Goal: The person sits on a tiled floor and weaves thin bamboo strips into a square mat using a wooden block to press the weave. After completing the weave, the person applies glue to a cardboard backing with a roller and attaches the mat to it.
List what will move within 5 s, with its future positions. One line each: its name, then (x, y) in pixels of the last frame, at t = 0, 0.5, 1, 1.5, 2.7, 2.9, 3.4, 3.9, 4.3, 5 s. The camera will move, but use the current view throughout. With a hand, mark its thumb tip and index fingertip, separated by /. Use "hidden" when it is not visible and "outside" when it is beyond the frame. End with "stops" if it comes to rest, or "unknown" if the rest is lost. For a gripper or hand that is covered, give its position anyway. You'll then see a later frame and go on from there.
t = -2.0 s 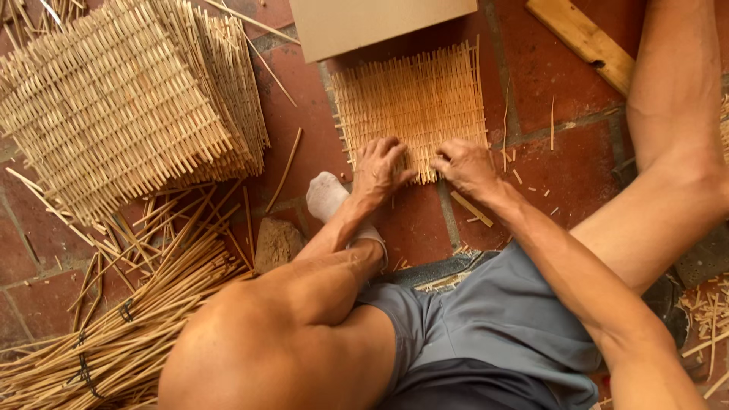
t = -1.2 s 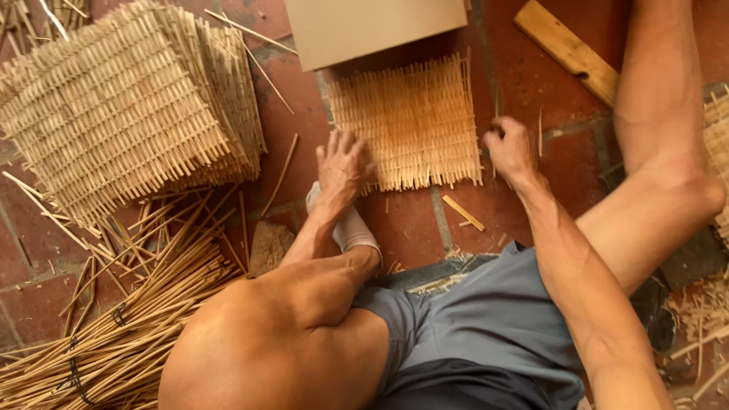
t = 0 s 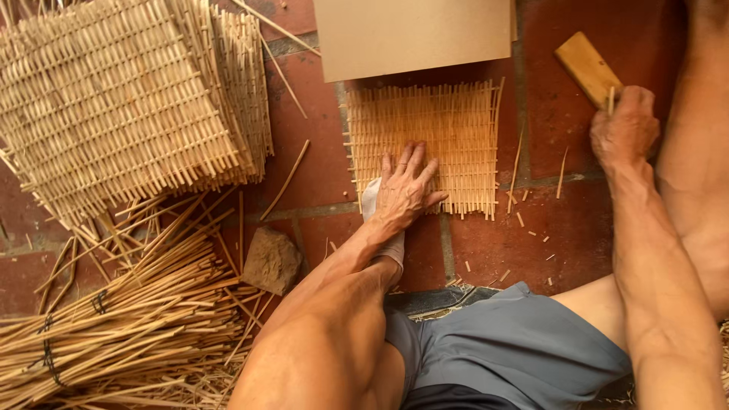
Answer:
flat wooden block: (604, 89) (427, 167) (427, 169) (429, 167) (433, 167) stops
short flat bamboo stick: (612, 102) (430, 172) (426, 173) (485, 111) (458, 98) (461, 93) (427, 96) (404, 103) (398, 104) (390, 103)
left hand: (447, 197)/(436, 157) (349, 177)/(343, 160) (354, 178)/(351, 164) (440, 185)/(432, 145) (448, 178)/(440, 145) (448, 178)/(440, 145) (448, 180)/(436, 142) (445, 172)/(433, 139) (425, 175)/(423, 159) (425, 172)/(423, 150)
right hand: (608, 110)/(622, 100) (439, 163)/(434, 160) (432, 164)/(439, 170) (488, 99)/(482, 110) (451, 93)/(444, 97) (454, 94)/(447, 93) (423, 95)/(417, 92) (404, 102)/(400, 98) (397, 99)/(391, 98) (388, 98)/(379, 100)

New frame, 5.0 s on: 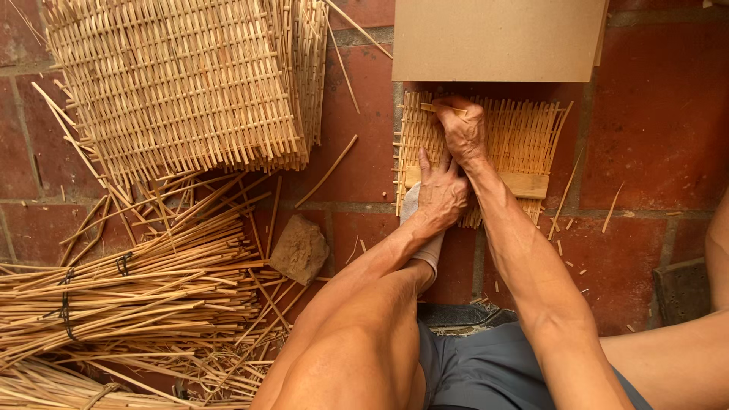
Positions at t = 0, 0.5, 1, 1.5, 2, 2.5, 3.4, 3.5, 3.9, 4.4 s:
short flat bamboo stick: (444, 109) (562, 128) (546, 125) (540, 120) (568, 119) (560, 124) (553, 122) (547, 122) (528, 126) (525, 118)
small woven bamboo mat: (476, 161) (467, 162) stops
left hand: (462, 184)/(464, 161) (496, 196)/(493, 155) (504, 204)/(512, 163) (505, 204)/(511, 162) (505, 207)/(509, 164) (503, 204)/(506, 162) (513, 203)/(521, 161) (497, 203)/(524, 179) stops
right hand: (441, 104)/(430, 104) (557, 116)/(551, 116) (544, 119)/(536, 119) (538, 117)/(533, 115) (562, 112)/(558, 114) (558, 117)/(551, 118) (552, 110)/(545, 113) (543, 115)/(537, 115) (524, 119)/(518, 120) (524, 114)/(515, 115)

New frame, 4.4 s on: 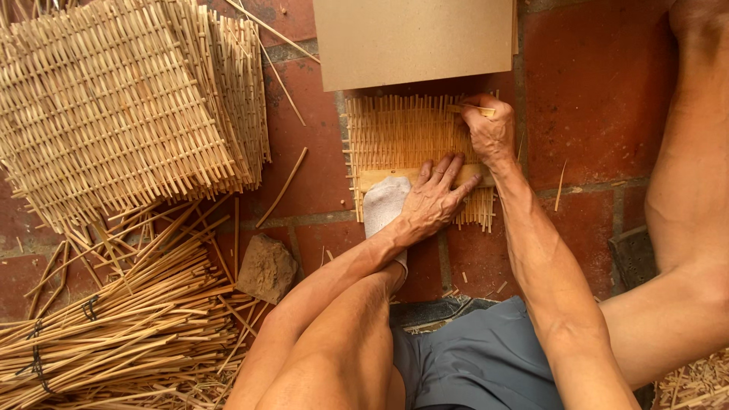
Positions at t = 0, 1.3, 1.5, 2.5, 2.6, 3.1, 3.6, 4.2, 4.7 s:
short flat bamboo stick: (470, 109) (448, 112) (449, 106) (472, 133) (474, 135) (485, 124) (505, 139) (459, 112) (462, 102)
left hand: (459, 197)/(477, 171) (455, 201)/(464, 166) (457, 199)/(465, 165) (440, 189)/(461, 163) (440, 187)/(464, 163) (443, 187)/(463, 162) (437, 181)/(460, 158) (449, 187)/(457, 158) (444, 182)/(458, 158)
right hand: (468, 105)/(461, 107) (445, 108)/(437, 112) (446, 104)/(436, 103) (470, 116)/(465, 117) (466, 108)/(463, 104) (474, 88)/(469, 92) (517, 135)/(512, 133) (474, 111)/(468, 110) (475, 106)/(470, 113)

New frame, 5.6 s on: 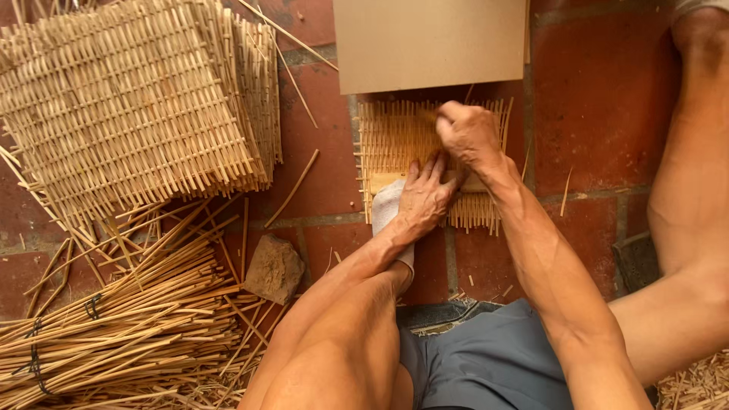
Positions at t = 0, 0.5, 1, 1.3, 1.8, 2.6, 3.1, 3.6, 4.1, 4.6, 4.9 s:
short flat bamboo stick: (436, 117) (487, 199) (433, 172) (432, 165) (434, 163) (435, 162) (434, 159) (474, 230) (468, 225) (485, 226) (480, 226)
small woven bamboo mat: (432, 165) (433, 162) (430, 159) (428, 161) (429, 162) (432, 161) (429, 158) (424, 152) stops
left hand: (450, 185)/(461, 162) (390, 131)/(393, 133) (377, 111)/(378, 109) (369, 117)/(368, 125) (361, 121)/(365, 132) (358, 124)/(379, 114) (380, 100)/(380, 103) (441, 207)/(452, 164) (431, 202)/(448, 167) (441, 196)/(450, 166) (438, 204)/(450, 167)
right hand: (447, 121)/(446, 125) (493, 209)/(491, 203) (448, 182)/(442, 179) (439, 168)/(437, 171) (442, 168)/(440, 170) (444, 168)/(441, 170) (443, 161)/(439, 163) (477, 242)/(479, 239) (470, 236)/(473, 246) (481, 239)/(484, 243) (478, 237)/(482, 241)

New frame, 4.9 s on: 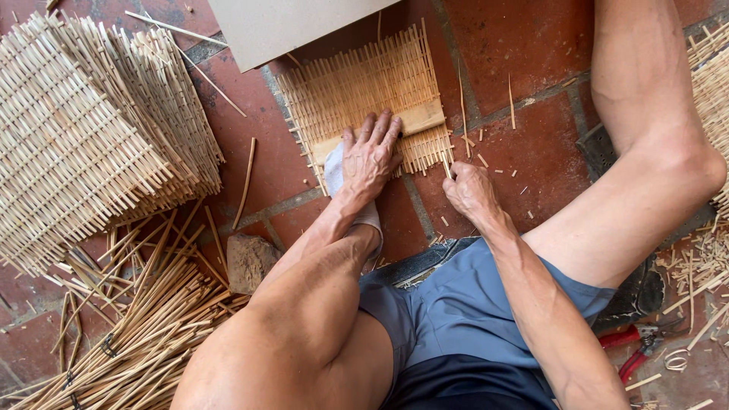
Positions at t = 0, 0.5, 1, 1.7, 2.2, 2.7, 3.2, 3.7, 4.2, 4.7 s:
flat wooden block: (379, 132) (380, 130) (382, 127) (394, 133) stops
short flat bamboo stick: (448, 166) (448, 161) (435, 156) (428, 193) (431, 181) (434, 177) (414, 181) (417, 199) (395, 194) (395, 191)
small woven bamboo mat: (367, 107) (367, 108) (366, 108) (370, 113) (370, 113) (371, 112) (372, 113) (374, 112) (378, 114) (380, 114)
left hand: (399, 157)/(396, 116) (359, 131)/(358, 113) (358, 145)/(376, 127) (427, 131)/(442, 94) (426, 126)/(440, 95) (428, 123)/(441, 93) (414, 126)/(424, 83) (419, 121)/(424, 82) (397, 127)/(399, 85) (398, 130)/(397, 88)
right hand: (448, 178)/(454, 181) (450, 175)/(453, 175) (438, 165)/(438, 164) (427, 194)/(431, 197) (435, 189)/(435, 198) (434, 181)/(442, 193) (415, 187)/(422, 197) (417, 203)/(421, 207) (395, 199)/(403, 203) (396, 199)/(402, 200)

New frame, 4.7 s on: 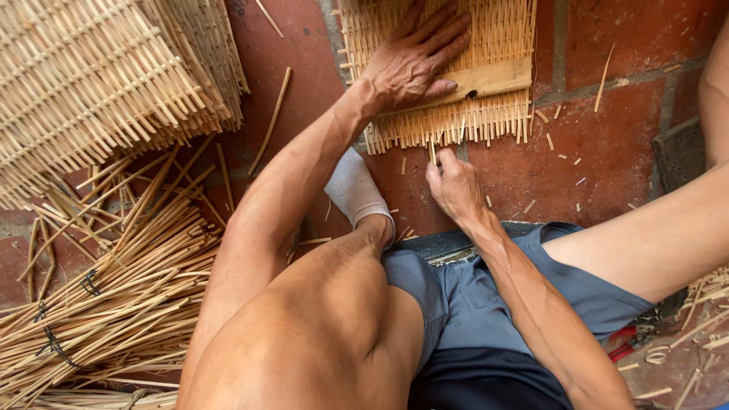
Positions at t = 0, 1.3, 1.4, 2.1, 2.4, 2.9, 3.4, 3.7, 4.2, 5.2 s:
flat wooden block: (453, 88) (455, 87) (456, 86) (453, 86) (453, 87) (454, 88) (447, 85) (447, 87) (446, 86) (433, 98)
short flat bamboo stick: (433, 157) (396, 158) (394, 157) (438, 152) (429, 155) (435, 152) (455, 157) (454, 148) (454, 144) hidden
left hand: (459, 88)/(466, 34) (448, 82)/(450, 28) (448, 82)/(451, 30) (441, 85)/(451, 40) (442, 87)/(451, 40) (442, 90)/(449, 44) (447, 86)/(450, 40) (464, 95)/(470, 51) (460, 95)/(468, 51) (427, 121)/(426, 81)
right hand: (432, 166)/(439, 168) (398, 166)/(406, 174) (395, 163)/(403, 171) (441, 161)/(444, 169) (436, 161)/(437, 172) (435, 157)/(441, 166) (455, 166)/(460, 174) (454, 155)/(460, 161) (453, 154)/(459, 162) (473, 149)/(474, 147)

